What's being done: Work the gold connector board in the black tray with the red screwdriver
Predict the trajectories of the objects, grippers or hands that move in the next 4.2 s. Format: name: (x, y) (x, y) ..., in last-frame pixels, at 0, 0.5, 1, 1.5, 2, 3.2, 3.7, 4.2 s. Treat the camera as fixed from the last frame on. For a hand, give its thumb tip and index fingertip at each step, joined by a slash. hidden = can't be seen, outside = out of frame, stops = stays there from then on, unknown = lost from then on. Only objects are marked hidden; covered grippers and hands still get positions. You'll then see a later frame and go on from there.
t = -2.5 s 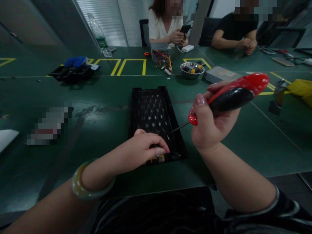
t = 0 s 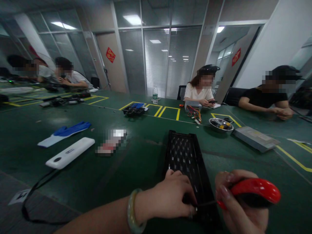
red and black screwdriver: (239, 197) (229, 189) (221, 182) (212, 183) (227, 180) (222, 188) (221, 188) (250, 181)
left hand: (198, 221)/(195, 208) (199, 217)/(195, 206) (198, 218)/(194, 207) (197, 217)/(194, 208) (196, 215)/(196, 208) stops
right hand: (218, 187)/(229, 183) (237, 198)/(224, 177) (231, 191)/(211, 163) (226, 186)/(213, 169) (246, 190)/(230, 165) (215, 213)/(215, 157) (223, 200)/(215, 187) (272, 182)/(243, 155)

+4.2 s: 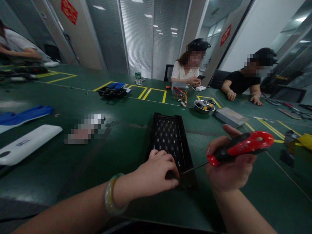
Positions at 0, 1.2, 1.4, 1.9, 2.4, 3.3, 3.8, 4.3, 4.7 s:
red and black screwdriver: (227, 153) (170, 144) (169, 146) (243, 165) stops
black plastic tray: (170, 146) (170, 146) (170, 146) (170, 146) (168, 150) hidden hidden (251, 166) (257, 170)
left hand: (178, 184)/(178, 179) (164, 150)/(166, 154) (164, 149)/(165, 155) (154, 134)/(158, 132) (146, 126)/(148, 125) (147, 127)/(150, 126) stops
right hand: (248, 151)/(225, 129) (178, 152)/(164, 145) (177, 153)/(164, 147) (182, 142)/(179, 132) (185, 142)/(184, 144) unknown

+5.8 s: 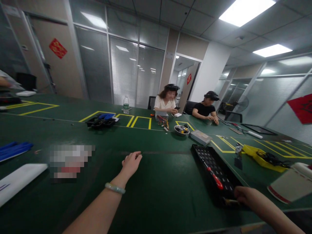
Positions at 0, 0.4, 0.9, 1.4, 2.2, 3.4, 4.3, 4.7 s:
gold connector board: (233, 201) (232, 202) (232, 203) hidden hidden (220, 176) stops
right hand: (242, 201)/(237, 201) (239, 200)/(238, 201) (234, 201)/(232, 202) (229, 201)/(228, 202) (232, 202)/(229, 203) (225, 190)/(229, 193) (229, 175)/(234, 172) (226, 174)/(228, 171)

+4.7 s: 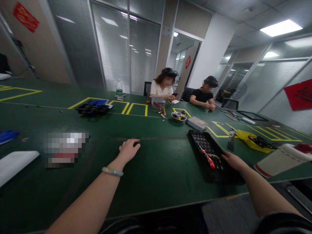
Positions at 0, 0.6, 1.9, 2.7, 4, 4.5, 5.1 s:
red and black screwdriver: (206, 156) (206, 156) (154, 145) (177, 140) (173, 141) stops
black plastic tray: (212, 154) (174, 153) (156, 151) stops
gold connector board: (215, 159) (215, 159) (215, 159) (215, 159) (154, 152) (156, 180) (155, 180)
left hand: (139, 144)/(139, 141) (138, 138)/(139, 138) (142, 140)/(139, 136) (157, 162)/(159, 163) (151, 154)/(152, 153) (149, 175)/(151, 173) (153, 175)/(155, 178)
right hand: (219, 155)/(221, 153) (185, 151)/(185, 153) (156, 147)/(152, 141) (177, 134)/(178, 133) (172, 138)/(175, 137) stops

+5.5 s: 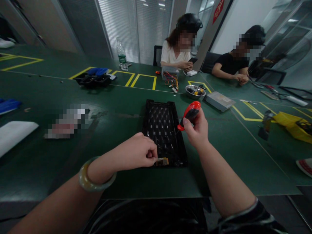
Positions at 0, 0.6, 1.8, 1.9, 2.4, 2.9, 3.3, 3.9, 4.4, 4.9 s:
red and black screwdriver: (186, 121) (186, 121) (186, 121) (186, 121) (181, 122) (184, 120) (184, 120) (181, 125) stops
left hand: (155, 159)/(154, 162) (155, 158)/(152, 162) (155, 160)/(153, 164) (157, 159)/(155, 162) (149, 133)/(149, 134) (156, 146)/(158, 139) (154, 142)/(154, 144) (149, 153)/(148, 154) (149, 156)/(147, 160) (149, 156)/(148, 158)
right hand: (183, 120)/(187, 117) (183, 119)/(187, 116) (183, 119)/(187, 116) (183, 119)/(187, 116) (180, 121)/(183, 117) (188, 114)/(190, 114) (188, 114)/(190, 114) (182, 121)/(184, 119) (180, 123)/(183, 120) (179, 124)/(182, 120)

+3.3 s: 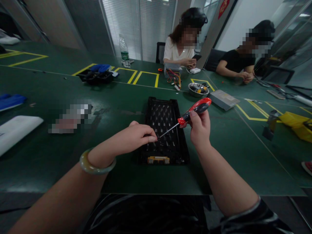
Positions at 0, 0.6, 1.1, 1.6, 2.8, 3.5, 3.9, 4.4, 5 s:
red and black screwdriver: (187, 118) (184, 122) (183, 123) (182, 123) (174, 135) (174, 135) (171, 133) (169, 132) (189, 118)
left hand: (156, 139)/(156, 141) (151, 149)/(150, 151) (150, 153)/(148, 157) (151, 153)/(150, 155) (151, 150)/(147, 154) stops
right hand: (191, 111)/(193, 112) (185, 118)/(187, 116) (183, 120)/(186, 117) (182, 121)/(185, 117) (171, 141)/(174, 131) (172, 141)/(175, 133) (170, 140)/(174, 114) (165, 142)/(173, 107) (187, 120)/(196, 100)

